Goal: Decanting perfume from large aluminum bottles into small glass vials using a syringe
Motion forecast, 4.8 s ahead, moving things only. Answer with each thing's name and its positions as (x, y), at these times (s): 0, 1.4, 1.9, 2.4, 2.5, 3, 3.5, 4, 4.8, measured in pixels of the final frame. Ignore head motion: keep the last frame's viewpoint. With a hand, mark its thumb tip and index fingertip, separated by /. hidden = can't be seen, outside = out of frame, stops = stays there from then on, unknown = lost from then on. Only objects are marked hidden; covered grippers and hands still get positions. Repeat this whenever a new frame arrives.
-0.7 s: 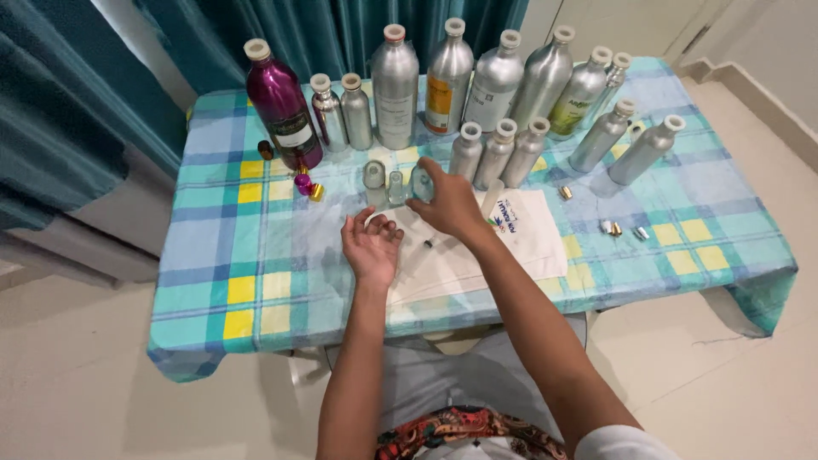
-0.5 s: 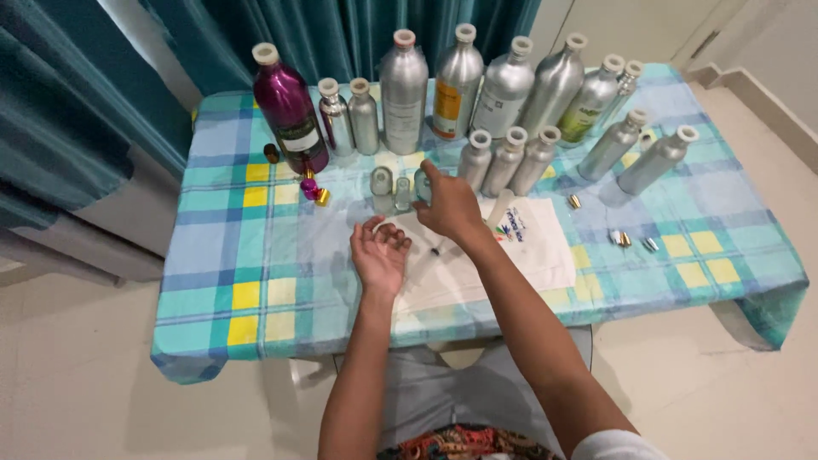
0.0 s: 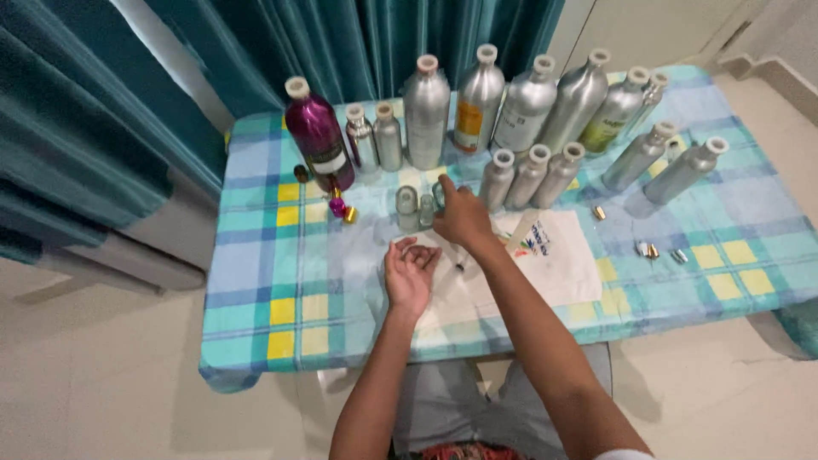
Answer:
white towel with colorful logo: (514, 266) (514, 266) (514, 266) (514, 266) (514, 266) (514, 266) (494, 273) (500, 271) (497, 267)
left hand: (392, 242)/(413, 240) (393, 246)/(402, 241) (387, 249)/(402, 240) (361, 265)/(390, 245) (359, 266)/(387, 244) (309, 290)/(339, 258) (308, 296)/(332, 267) (387, 255)/(406, 231) (393, 256)/(398, 237)
right hand: (438, 216)/(443, 177) (465, 260)/(467, 223) (519, 286)/(529, 276) (445, 299)/(437, 280) (451, 297)/(440, 278) (407, 288)/(412, 276) (406, 272)/(414, 261) (420, 268)/(422, 253) (412, 280)/(411, 262)

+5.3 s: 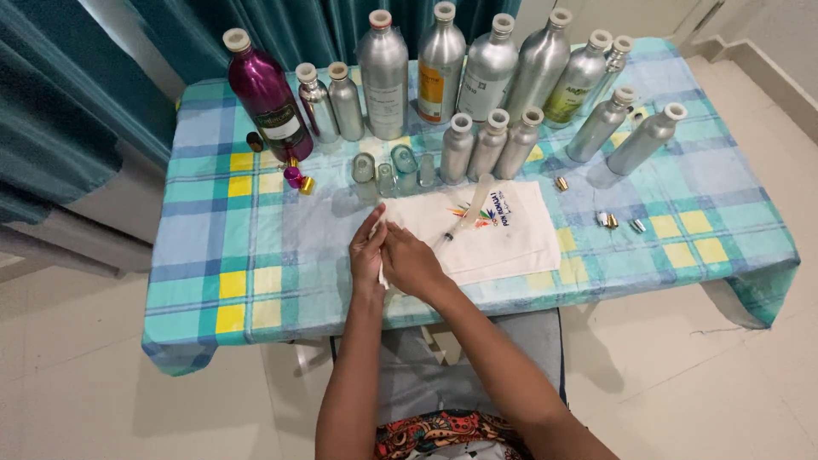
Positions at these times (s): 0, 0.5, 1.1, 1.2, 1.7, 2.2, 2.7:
white towel with colorful logo: (469, 234) (466, 236) (442, 239) stops
left hand: (385, 225)/(377, 209) (371, 224)/(360, 206) (323, 225)/(322, 212) (296, 227)/(296, 218) (281, 246)/(291, 239) (267, 253)/(287, 241) (389, 224)/(397, 238)
right hand: (380, 247)/(377, 232) (383, 248)/(379, 234) (399, 256)/(397, 248) (400, 257)/(397, 249) (399, 258)/(396, 252) (401, 258)/(399, 252) (409, 256)/(400, 246)

